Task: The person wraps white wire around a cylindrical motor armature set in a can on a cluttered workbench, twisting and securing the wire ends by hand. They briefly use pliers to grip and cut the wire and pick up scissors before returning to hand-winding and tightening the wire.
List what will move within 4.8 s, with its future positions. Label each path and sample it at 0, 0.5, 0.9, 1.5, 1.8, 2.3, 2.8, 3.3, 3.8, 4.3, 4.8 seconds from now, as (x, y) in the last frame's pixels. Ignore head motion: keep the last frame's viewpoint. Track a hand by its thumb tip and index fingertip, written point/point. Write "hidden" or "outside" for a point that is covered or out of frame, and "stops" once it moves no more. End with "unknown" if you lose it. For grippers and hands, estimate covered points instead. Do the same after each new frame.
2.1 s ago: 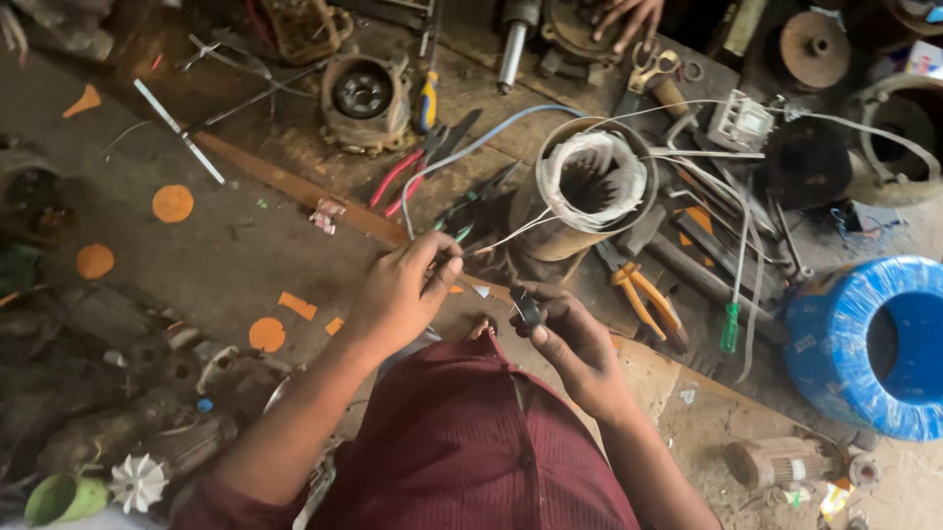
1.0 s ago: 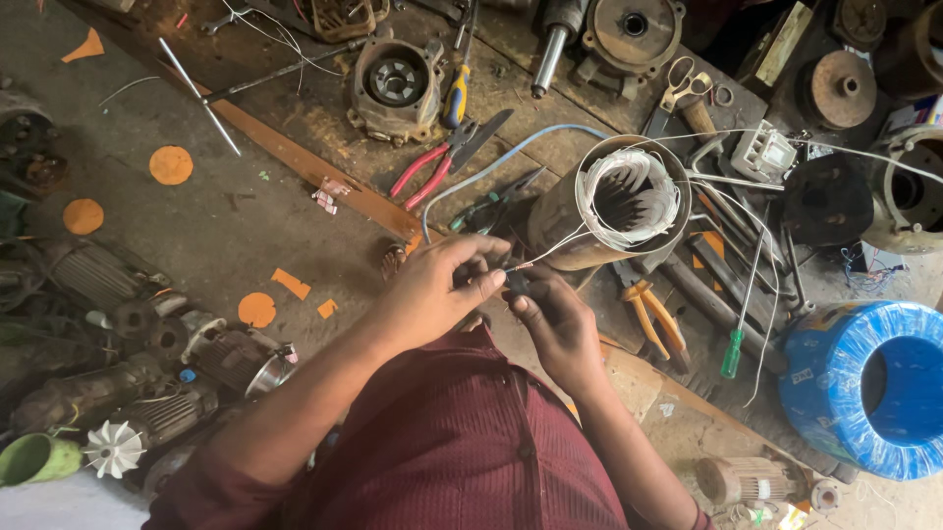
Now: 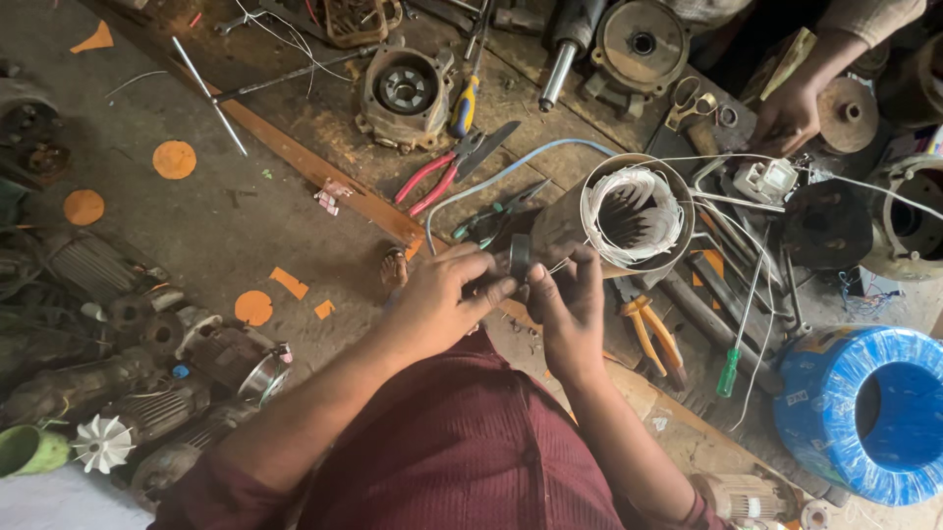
black tape roll: (520, 255) (526, 240) (530, 290) (514, 234) (530, 269) (537, 272) (525, 235) (523, 282) (600, 287) (662, 290) (677, 300)
white lead wire pair: (567, 259) (550, 259) (560, 250) (557, 247) (568, 245) (560, 246) (562, 251) (567, 247) (556, 232) (570, 257) (573, 267)
left hand: (508, 292)/(493, 283) (513, 273)/(497, 264) (511, 264)/(498, 256) (516, 256)/(499, 255) (507, 265)/(510, 251) (510, 253)/(500, 246) (525, 248)/(506, 245) (538, 251)/(517, 243) (528, 228)/(515, 233) (537, 275)/(534, 260) (414, 216)/(443, 214)
right hand: (532, 278)/(552, 254) (572, 285)/(575, 250) (535, 292)/(550, 270) (528, 284)/(539, 264) (571, 277)/(582, 255) (534, 278)/(547, 263) (537, 285)/(540, 263) (529, 278)/(520, 249) (530, 348)/(511, 356) (644, 299)/(659, 277) (657, 318)/(678, 303)

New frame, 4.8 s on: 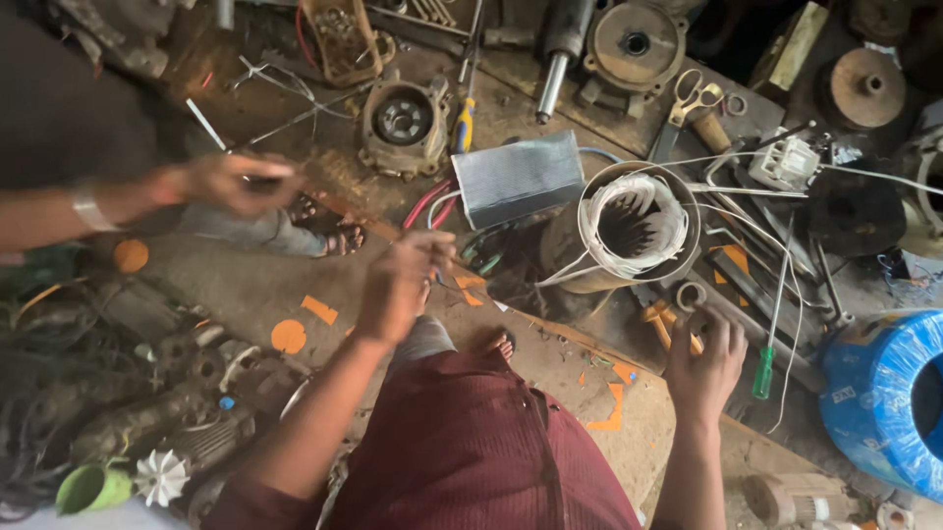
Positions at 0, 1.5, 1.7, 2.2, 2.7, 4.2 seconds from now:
brass-handled scissors: (681, 110) (774, 100) (844, 167) (782, 368) (719, 376) (447, 250)
dark grey rubber sheet: (519, 180) (303, 249) (321, 271) (375, 187) (422, 132) (397, 77)
left hand: (416, 245)/(444, 240) (311, 343)/(314, 308) (312, 337)/(310, 312) (358, 241)/(336, 212) (425, 162)/(420, 134) (424, 94)/(433, 97)
right hand: (679, 322)/(699, 305) (762, 128)/(766, 115) (806, 176)/(817, 157) (788, 350)/(804, 342) (749, 390)/(728, 393) (410, 297)/(426, 309)

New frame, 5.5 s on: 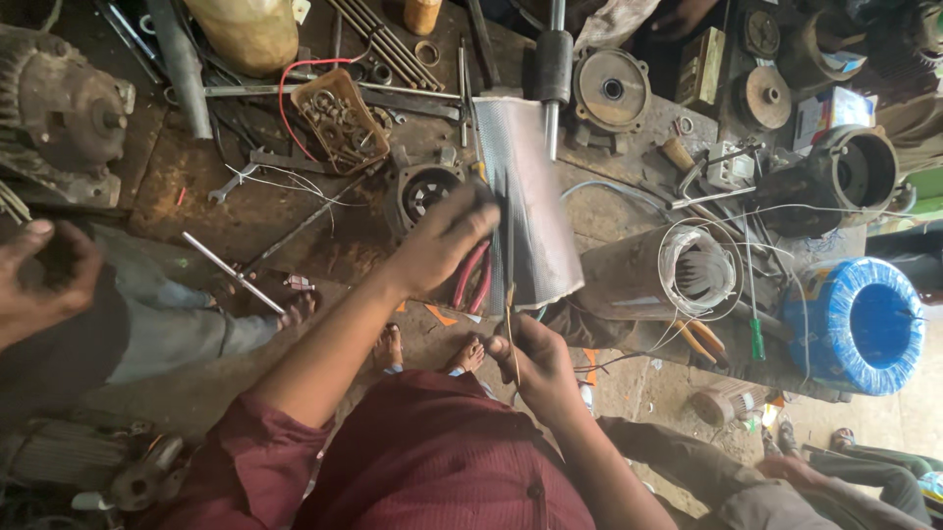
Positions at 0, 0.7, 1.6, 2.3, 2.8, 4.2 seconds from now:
brass-handled scissors: (510, 287) (510, 292) (505, 288) (527, 263) (516, 245) (527, 299)
dark grey rubber sheet: (526, 203) (525, 218) (521, 232) (565, 233) (561, 233) (423, 154)
narrow dark rubber strip: hidden hidden hidden (515, 277) (495, 270) (520, 205)
left hand: (497, 199)/(495, 189) (506, 183)/(502, 170) (511, 189)/(506, 180) (523, 217)/(519, 217) (518, 193)/(512, 174) (508, 206)/(502, 193)
right hand: (487, 343)/(492, 348) (492, 350)/(491, 359) (501, 348)/(480, 346) (518, 315)/(501, 317) (504, 297)/(489, 302) (519, 356)/(499, 352)

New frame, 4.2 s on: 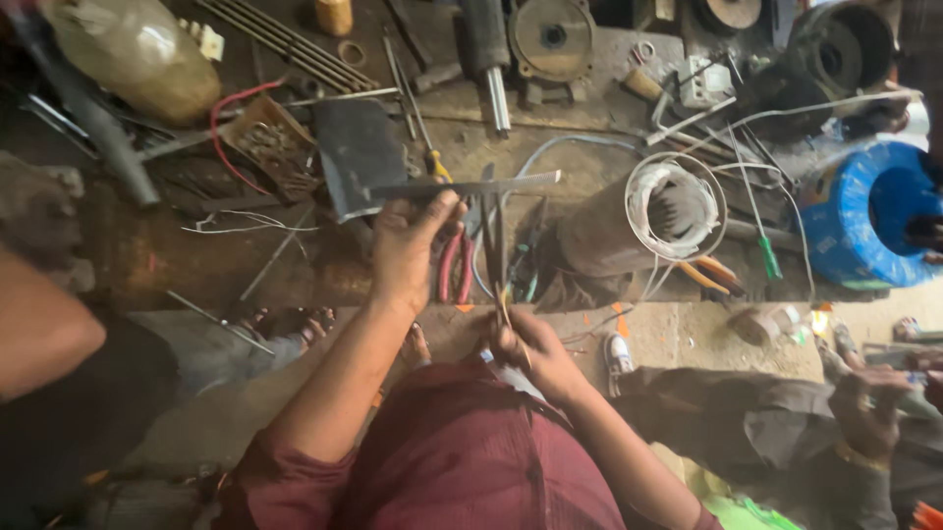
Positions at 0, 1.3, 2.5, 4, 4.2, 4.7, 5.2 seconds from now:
brass-handled scissors: (498, 280) (504, 245) (513, 207) stops
narrow dark rubber strip: (464, 187) hidden (628, 322) (647, 367) (648, 359) (661, 346) (658, 364)
left hand: (451, 191)/(443, 179) (475, 205)/(463, 204) (621, 338)/(611, 334) (653, 377)/(643, 365) (631, 374)/(618, 366) (686, 386)/(672, 368) (661, 383)/(653, 372)
right hand: (501, 339)/(488, 336) (503, 245)/(481, 248) (651, 344)/(653, 328) (652, 361)/(653, 350) (669, 350)/(662, 348) (656, 359)/(653, 355) (655, 370)/(654, 366)

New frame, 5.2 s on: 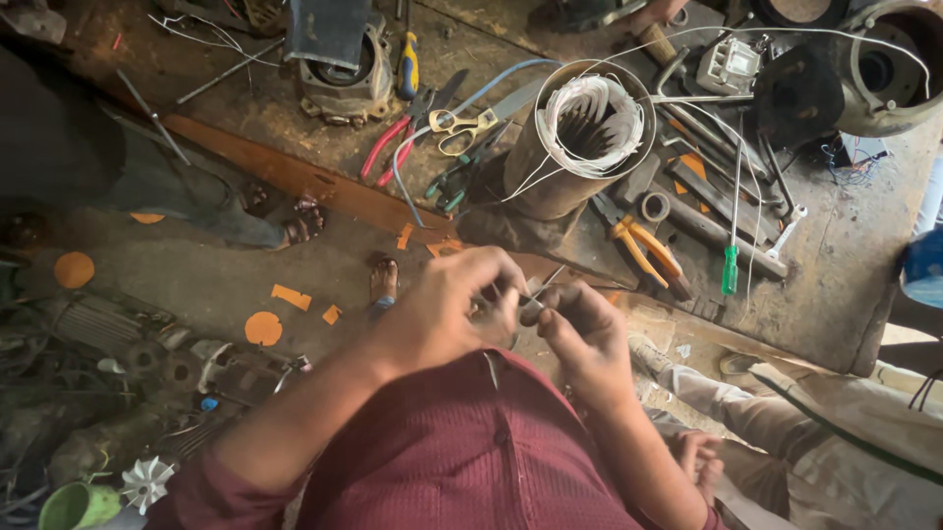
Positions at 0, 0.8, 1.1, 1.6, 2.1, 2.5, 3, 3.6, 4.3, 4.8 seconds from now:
narrow dark rubber strip: (536, 297) (519, 286) (484, 234) (476, 216) (482, 216) (455, 223) (470, 208) (457, 158) (471, 179) (491, 253)
white lead wire pair: (532, 181) (532, 181) (532, 181) (531, 183) (529, 185) (555, 184) hidden hidden hidden (540, 173)
left hand: (513, 298)/(511, 284) (487, 245)/(462, 200) (447, 219)/(452, 205) (464, 224)/(467, 201) (458, 224)/(461, 208) (453, 239)/(461, 232) (464, 247)/(454, 210) (469, 231)/(461, 213) (468, 247)/(460, 204) (477, 229)/(483, 224)
right hand: (544, 318)/(545, 315) (525, 296)/(522, 284) (503, 257)/(500, 247) (483, 226)/(478, 221) (480, 232)/(476, 227) (496, 264)/(481, 225) (495, 230)/(496, 198) (479, 190)/(488, 180) (494, 197)/(489, 179) (493, 227)/(488, 206)

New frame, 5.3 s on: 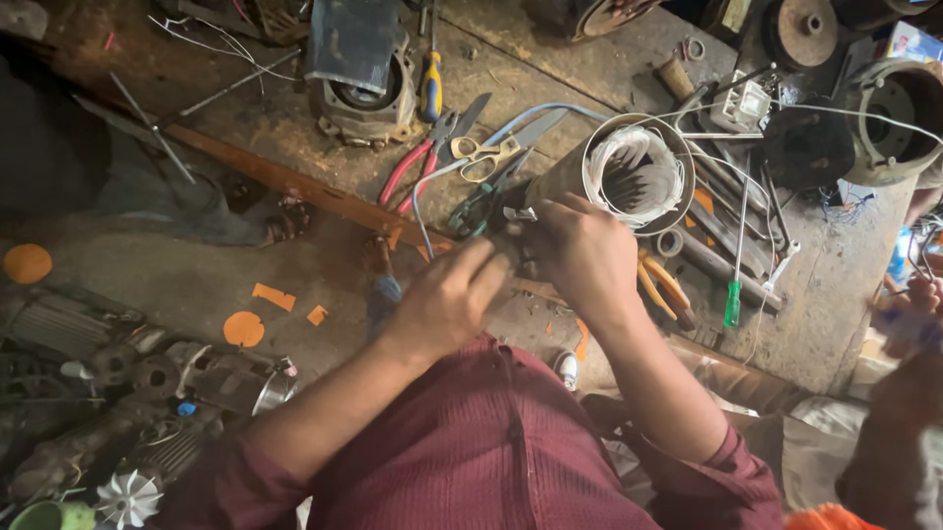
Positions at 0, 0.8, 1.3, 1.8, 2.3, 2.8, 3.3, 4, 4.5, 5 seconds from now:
narrow dark rubber strip: (519, 221) (509, 235) (528, 312) (513, 237) (521, 257) (530, 266) (530, 238) (542, 283) (521, 237) (531, 229)
left hand: (498, 281)/(506, 249) (507, 277)/(509, 264) (508, 280)/(506, 259) (511, 282)/(512, 252) (505, 282)/(509, 263) (519, 279)/(515, 263) (497, 281)/(511, 248) (516, 275)/(522, 258) (520, 283)/(527, 250) (507, 280)/(515, 256)
right hand: (527, 235)/(533, 213) (559, 253)/(558, 244) (527, 277)/(528, 274) (537, 247)/(537, 228) (540, 262)/(539, 229) (550, 262)/(548, 236) (545, 235)/(546, 211) (534, 285)/(539, 265) (546, 243)/(549, 219) (543, 240)/(548, 227)

